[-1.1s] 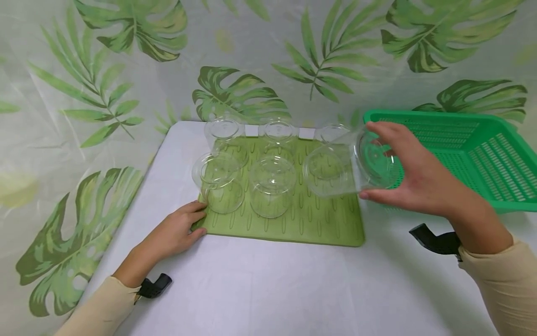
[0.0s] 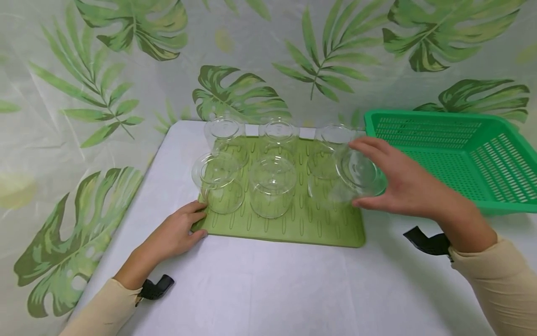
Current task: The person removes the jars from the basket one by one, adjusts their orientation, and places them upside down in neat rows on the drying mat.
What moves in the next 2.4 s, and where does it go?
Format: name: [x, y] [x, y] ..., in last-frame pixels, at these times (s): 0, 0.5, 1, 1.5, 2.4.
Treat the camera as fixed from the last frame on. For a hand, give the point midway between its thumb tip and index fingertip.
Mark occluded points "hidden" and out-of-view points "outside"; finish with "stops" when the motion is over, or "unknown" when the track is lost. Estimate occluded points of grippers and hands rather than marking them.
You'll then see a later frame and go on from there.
clear plastic jar: [344, 179] [340, 188] [337, 192] [336, 195] hidden
right hand: [353, 175] [346, 181] [342, 188] [340, 190] unknown

